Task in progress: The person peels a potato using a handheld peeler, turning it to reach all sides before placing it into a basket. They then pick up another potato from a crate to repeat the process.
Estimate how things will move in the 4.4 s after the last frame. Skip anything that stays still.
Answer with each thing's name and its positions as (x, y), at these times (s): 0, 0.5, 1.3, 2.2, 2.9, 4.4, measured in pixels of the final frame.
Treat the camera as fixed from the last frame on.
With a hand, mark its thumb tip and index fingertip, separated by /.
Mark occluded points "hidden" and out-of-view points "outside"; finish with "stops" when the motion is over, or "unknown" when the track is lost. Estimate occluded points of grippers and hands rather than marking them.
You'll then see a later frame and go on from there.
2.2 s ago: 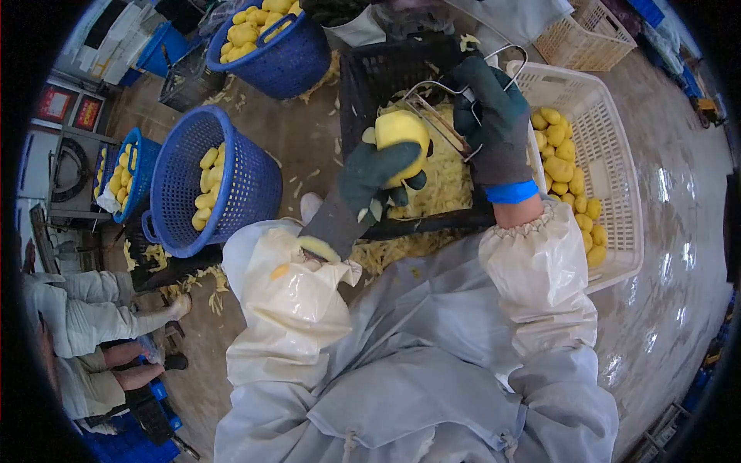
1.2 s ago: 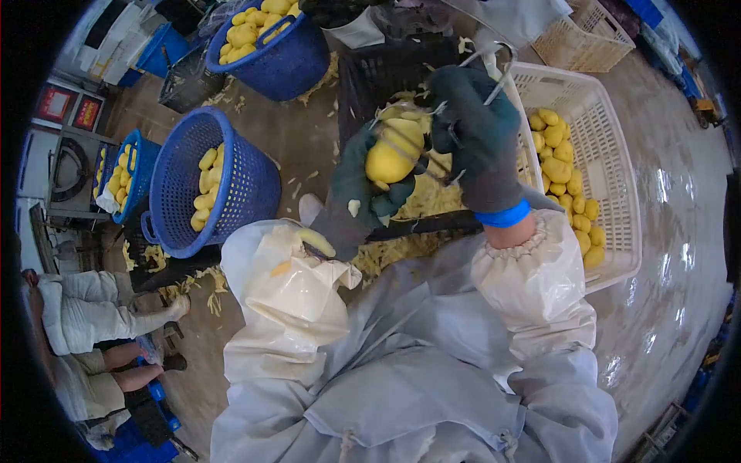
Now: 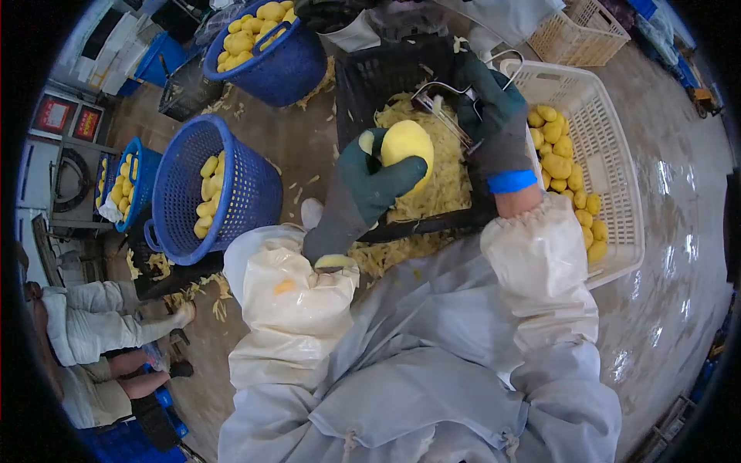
oval yellow potato: (408, 153) (398, 143) (401, 156) (399, 150) (393, 147) (398, 156)
metal handheld peeler: (460, 104) (436, 115) (448, 109) (432, 122) (466, 100) (459, 108)
left hand: (419, 166)/(407, 139) (415, 161)/(388, 124) (424, 180)/(404, 138) (391, 143)/(413, 142) (385, 137)/(415, 136) (410, 170)/(384, 138)
right hand: (474, 68)/(465, 79) (454, 84)/(442, 95) (459, 76)/(451, 74) (451, 81)/(441, 92) (485, 71)/(471, 76) (467, 71)/(460, 79)

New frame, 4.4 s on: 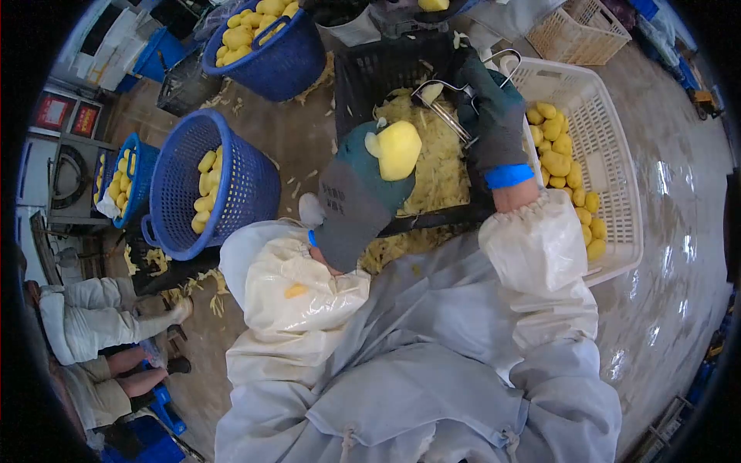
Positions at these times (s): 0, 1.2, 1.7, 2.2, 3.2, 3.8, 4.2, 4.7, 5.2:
oval yellow potato: (397, 149) (401, 152) (402, 145) (402, 154) (404, 144) (391, 139) (305, 113) (402, 144) (389, 145)
metal handheld peeler: (459, 102) (451, 111) (445, 109) (448, 109) (449, 106) (462, 103) (446, 108) (472, 95) (465, 95)
left hand: (409, 164)/(383, 132) (435, 183)/(417, 147) (416, 152)/(417, 152) (379, 122)/(426, 146) (421, 160)/(399, 123) (367, 122)/(404, 136) (271, 105)/(307, 99) (355, 134)/(395, 153) (359, 117)/(407, 142)
right hand: (468, 65)/(460, 74) (465, 69)/(457, 81) (466, 66)/(455, 75) (472, 64)/(463, 73) (464, 63)/(457, 80) (459, 90)/(468, 65) (449, 94)/(454, 65) (462, 86)/(470, 65) (486, 67)/(473, 71)

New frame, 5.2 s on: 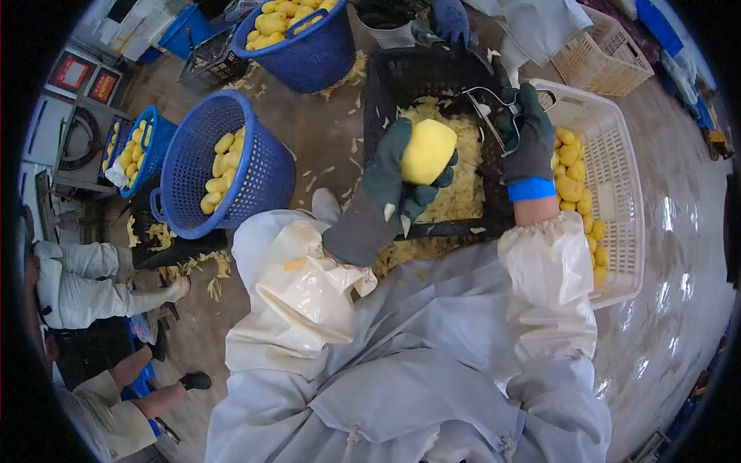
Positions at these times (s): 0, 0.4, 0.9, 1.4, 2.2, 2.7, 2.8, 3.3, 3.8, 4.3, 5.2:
oval yellow potato: (427, 152) (430, 144) (438, 155) (186, 119) hidden hidden hidden hidden hidden hidden hidden
metal handheld peeler: (500, 113) (479, 126) (478, 125) (480, 119) (658, 229) (567, 228) (556, 221) (570, 208) (595, 185) (643, 130) (503, 110)
large round yellow potato: hidden hidden hidden hidden hidden hidden hidden hidden hidden (607, 102) (418, 124)
left hand: (403, 120)/(443, 151) (409, 126)/(439, 143) (434, 146)/(444, 169) (250, 103)/(283, 98) (447, 217)/(436, 209) (453, 216)/(439, 214) (451, 217)/(438, 215) (450, 212)/(438, 215) (451, 217)/(439, 202) (483, 169)/(467, 127) (427, 141)/(429, 113)
right hand: (523, 91)/(510, 92) (507, 85)/(498, 94) (506, 94)/(497, 86) (481, 109)/(481, 84) (649, 218)/(644, 219) (562, 228)/(569, 227) (552, 223)/(560, 215) (544, 200)/(549, 190) (556, 211)/(573, 202) (620, 122)/(609, 108) (560, 79)/(515, 84)

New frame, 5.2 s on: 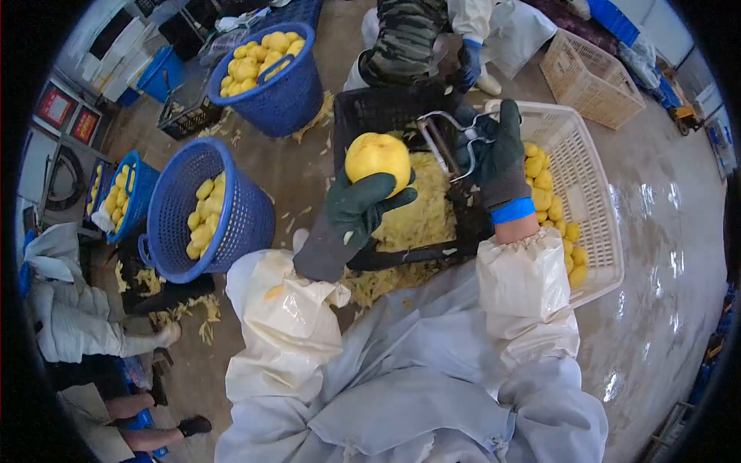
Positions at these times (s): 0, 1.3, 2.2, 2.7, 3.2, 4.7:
metal handheld peeler: (455, 139) (420, 180) (425, 174) (451, 152) (458, 150) (423, 175)
large round yellow potato: (377, 164) (405, 198) (399, 194) (400, 192) (406, 202) (395, 188)
left hand: (386, 179)/(387, 152) (423, 226)/(412, 192) (409, 205)/(410, 183) (392, 195)/(411, 182) (384, 193)/(417, 192) (360, 170)/(391, 172)
right hand: (504, 102)/(464, 114) (436, 129)/(435, 134) (460, 124)/(449, 134) (479, 115)/(465, 129) (482, 117)/(467, 128) (443, 139)/(444, 127)

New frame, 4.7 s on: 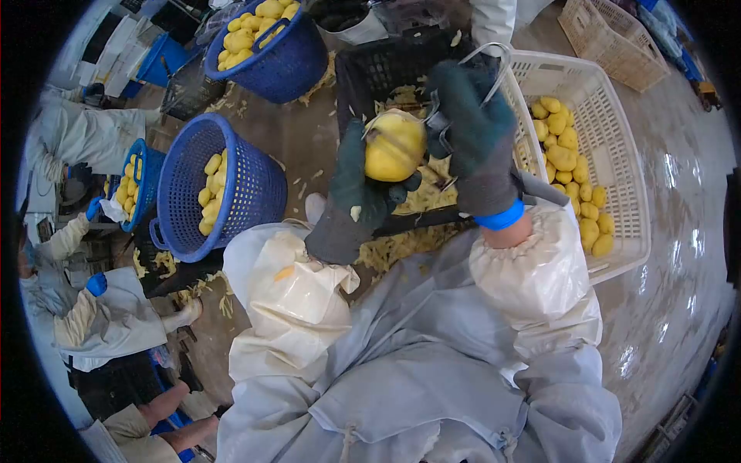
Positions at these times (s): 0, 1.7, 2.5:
metal handheld peeler: (423, 130) (423, 118) (460, 102)
left hand: (350, 128)/(390, 128) (358, 126)/(405, 124) (387, 140)/(415, 134)
right hand: (444, 86)/(444, 72) (449, 89)/(457, 66) (479, 62)/(467, 72)

